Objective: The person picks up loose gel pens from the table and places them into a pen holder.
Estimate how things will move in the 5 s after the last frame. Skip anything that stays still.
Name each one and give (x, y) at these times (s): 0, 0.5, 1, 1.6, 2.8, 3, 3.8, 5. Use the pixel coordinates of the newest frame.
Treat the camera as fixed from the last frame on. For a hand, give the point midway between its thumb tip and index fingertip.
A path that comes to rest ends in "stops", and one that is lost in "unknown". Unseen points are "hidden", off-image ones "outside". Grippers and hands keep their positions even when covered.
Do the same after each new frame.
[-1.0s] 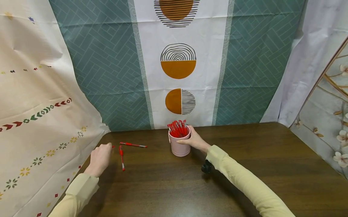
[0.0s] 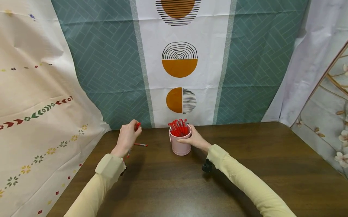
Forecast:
red gel pen: (137, 127) (147, 132) (157, 127) (167, 121) (168, 120) (169, 122) (167, 119) (171, 125)
left hand: (138, 128) (147, 118) (157, 111) (165, 108) (164, 108) (166, 110) (168, 118) (169, 124)

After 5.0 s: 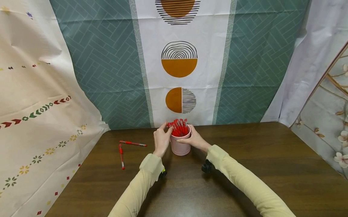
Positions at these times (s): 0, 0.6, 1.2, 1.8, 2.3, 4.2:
left hand: (169, 124) (158, 119) (145, 120) (126, 131) (119, 140) (119, 148)

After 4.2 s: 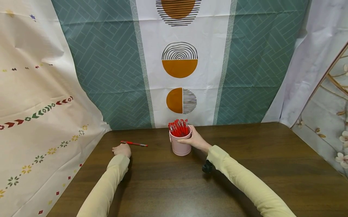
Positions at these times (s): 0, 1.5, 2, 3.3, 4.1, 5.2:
red gel pen: hidden hidden (128, 129) (138, 122) (147, 117) (155, 111)
left hand: (120, 148) (119, 140) (123, 136) (135, 126) (146, 119) (157, 110)

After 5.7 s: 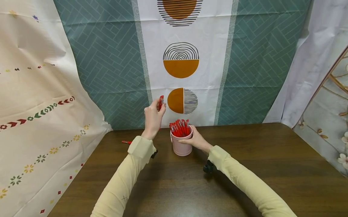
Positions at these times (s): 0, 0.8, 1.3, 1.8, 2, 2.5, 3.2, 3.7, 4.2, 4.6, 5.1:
red gel pen: (160, 104) (173, 113) (176, 115) (176, 116) (177, 117) (178, 120) (175, 123) hidden hidden hidden hidden
left hand: (163, 103) (172, 103) (177, 109) (177, 113) (178, 115) (179, 120) (175, 122) (173, 124) (173, 122) (160, 117) (143, 124)

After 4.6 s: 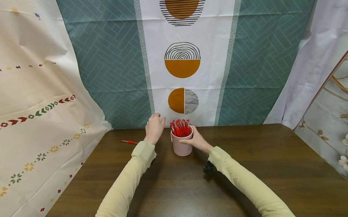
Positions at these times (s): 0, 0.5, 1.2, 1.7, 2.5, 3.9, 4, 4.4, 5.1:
red gel pen: (133, 143) (133, 143) (133, 143) (133, 143) (145, 145) hidden hidden hidden hidden
left hand: (161, 117) (143, 123) (128, 130) (128, 136) (126, 143) (130, 143) (130, 144) (128, 142) (126, 136)

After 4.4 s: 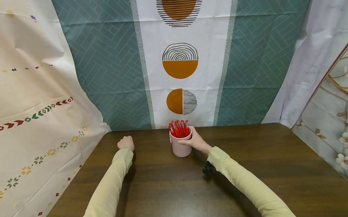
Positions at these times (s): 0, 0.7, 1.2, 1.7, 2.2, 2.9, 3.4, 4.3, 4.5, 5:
red gel pen: hidden hidden (133, 127) (135, 123) (139, 119) (146, 121) (159, 117) (170, 113) (173, 116) (178, 120)
left hand: (127, 143) (125, 138) (128, 132) (132, 127) (136, 120) (144, 112) (156, 107) (166, 105) (170, 107) (176, 111)

